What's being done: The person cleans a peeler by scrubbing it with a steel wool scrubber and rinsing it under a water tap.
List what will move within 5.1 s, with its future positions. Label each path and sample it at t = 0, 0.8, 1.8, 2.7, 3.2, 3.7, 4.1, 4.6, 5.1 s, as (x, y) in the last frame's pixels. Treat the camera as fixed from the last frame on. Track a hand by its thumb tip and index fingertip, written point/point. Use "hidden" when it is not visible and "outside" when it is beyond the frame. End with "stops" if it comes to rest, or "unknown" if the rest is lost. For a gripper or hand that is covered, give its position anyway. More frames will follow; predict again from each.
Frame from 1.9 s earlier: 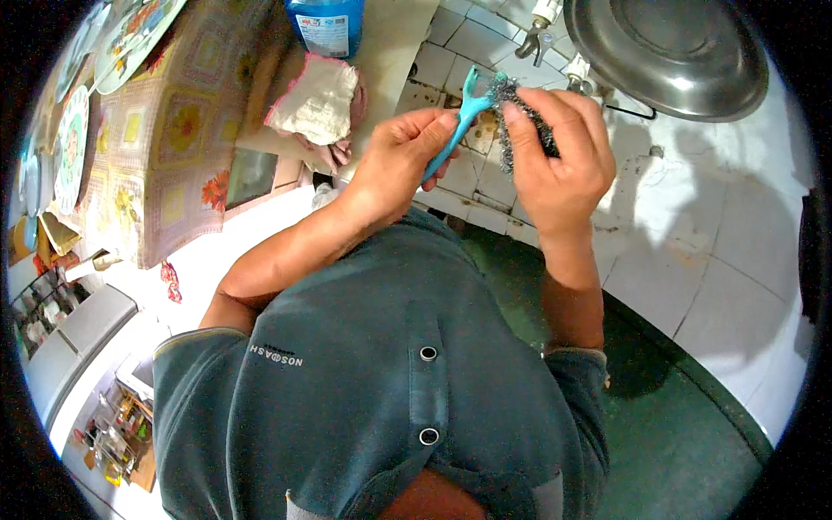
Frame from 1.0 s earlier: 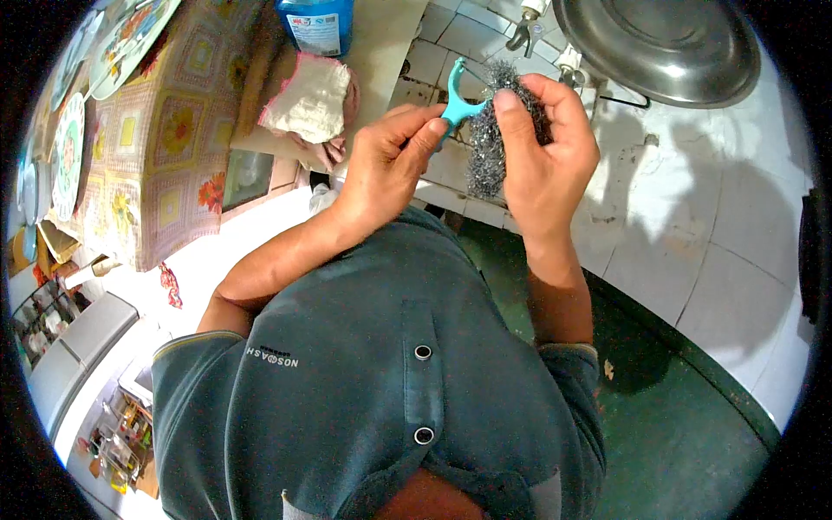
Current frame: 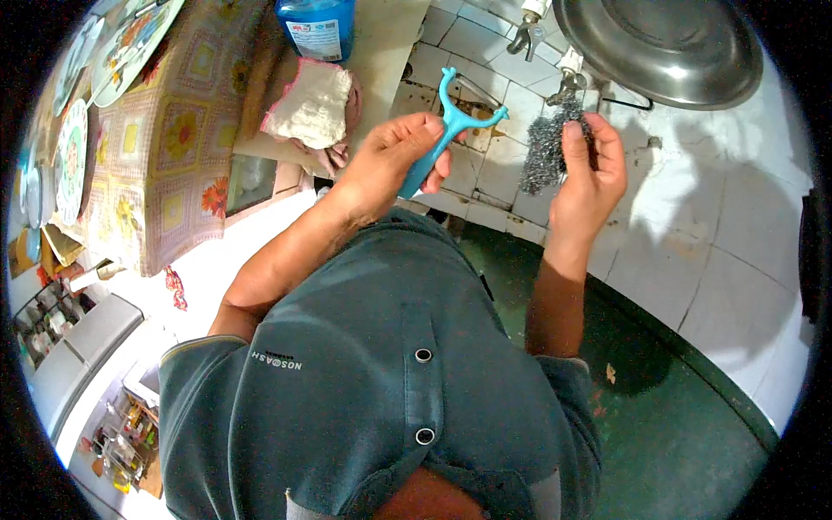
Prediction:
turquoise Y-shaped peeler: (451, 127) (454, 122) (459, 106) (453, 113) (453, 114) (458, 111) (471, 105) stops
steel wool scrubber: (551, 146) (516, 131) (461, 103) (474, 111) (454, 116) (481, 111) (547, 131) (486, 94) (523, 112)
left hand: (438, 121)/(462, 138) (437, 107)/(469, 134) (451, 113)/(470, 111) (444, 122)/(460, 120) (444, 124)/(460, 126) (445, 112)/(464, 108) (453, 96)/(479, 98) (455, 111)/(476, 107) (446, 107)/(470, 103)
right hand: (571, 124)/(581, 115) (543, 98)/(548, 87) (479, 111)/(484, 101) (479, 112)/(482, 105) (462, 128)/(464, 119) (483, 114)/(489, 104) (555, 130)/(564, 114) (497, 98)/(500, 88) (526, 100)/(536, 91)

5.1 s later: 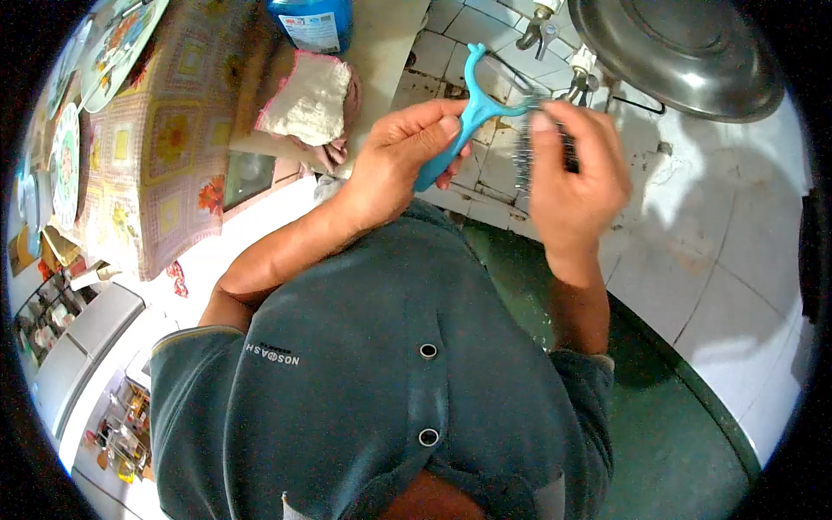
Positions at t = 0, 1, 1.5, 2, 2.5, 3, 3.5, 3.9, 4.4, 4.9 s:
turquoise Y-shaped peeler: (472, 117) (467, 143) (442, 129) (433, 129) (431, 117) (386, 92) (353, 97) (428, 70) (530, 100) (536, 106)
steel wool scrubber: (536, 146) (504, 164) (536, 185) (513, 177) (492, 107) (455, 88) (391, 6) stops
left hand: (449, 120)/(476, 112) (450, 157)/(475, 147) (424, 114)/(460, 136) (427, 105)/(444, 140) (421, 97)/(440, 136) (381, 85)/(390, 108) (357, 93)/(357, 115) (430, 64)/(446, 78) (538, 90)/(537, 98) (543, 91)/(545, 100)
right hand: (538, 117)/(550, 108) (489, 152)/(502, 140) (542, 170)/(560, 161) (515, 160)/(531, 148) (481, 85)/(493, 72) (458, 51)/(465, 49) (382, 7)/outside (519, 99)/(521, 103) (580, 94)/(583, 102) (581, 97)/(584, 101)

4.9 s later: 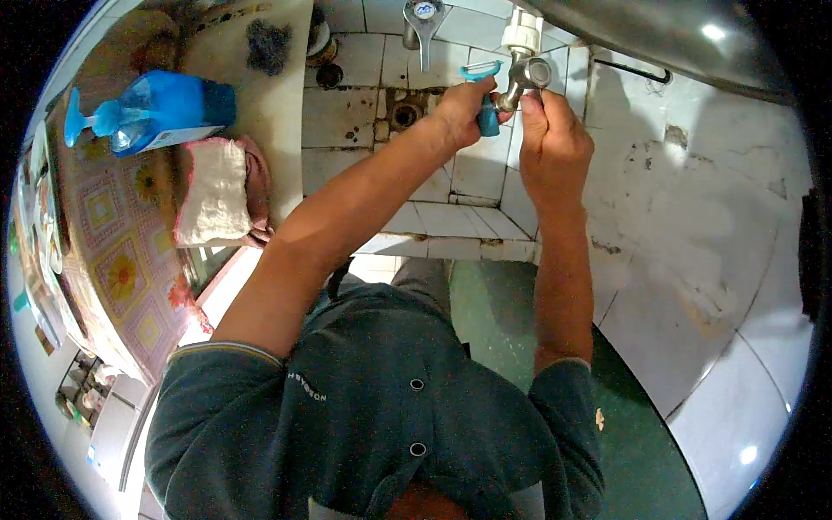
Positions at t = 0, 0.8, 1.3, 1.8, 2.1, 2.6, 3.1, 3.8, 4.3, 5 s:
turquoise Y-shaped peeler: (486, 101) (464, 75) (474, 109) (474, 105) (470, 102) (462, 90) (481, 114) (482, 127) stops
metal tap lever handle: (537, 92) (542, 109) stops
left hand: (491, 79)/(498, 88) (472, 65)/(484, 83) (480, 98)/(496, 125) (470, 90)/(483, 97) (465, 80)/(482, 96) (479, 92)/(494, 103) (480, 90)/(488, 97) (465, 90)/(469, 98) (478, 100)/(473, 100) (474, 100)/(477, 100)
right hand: (523, 100)/(531, 102) (471, 82)/(471, 82) (489, 122)/(479, 122) (463, 120)/(471, 100) (492, 108)/(476, 102) (490, 107)/(487, 100) (496, 146)/(496, 141) (482, 151)/(487, 150) (478, 137)/(482, 139) (480, 135)/(488, 137)

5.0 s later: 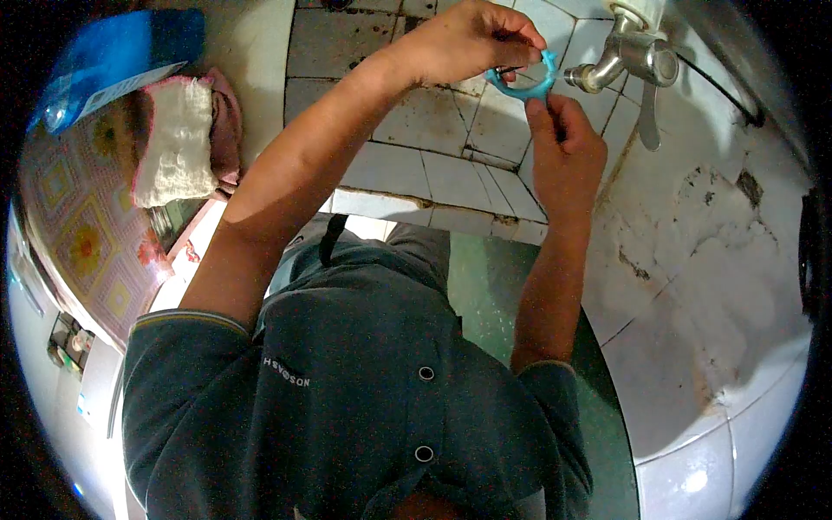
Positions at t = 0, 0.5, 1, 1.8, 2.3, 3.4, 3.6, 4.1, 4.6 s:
turquoise Y-shaped peeler: (536, 95) (542, 90) (555, 95) (533, 85) (517, 88) (537, 98) (535, 88) (532, 66) (528, 71)
left hand: (533, 55)/(536, 56) (537, 55)/(547, 58) (527, 66)/(526, 64) (529, 68)/(536, 59) (514, 63)/(524, 57) (535, 57)/(536, 60) (541, 48)/(534, 44) (539, 37)/(537, 29) (519, 25)/(521, 40)
right hand: (531, 103)/(537, 106) (535, 98)/(545, 100) (545, 104)/(560, 103) (529, 91)/(535, 100) (515, 80)/(522, 101) (542, 73)/(516, 85) (544, 56)/(518, 58) (544, 39)/(514, 23) (534, 52)/(511, 52)

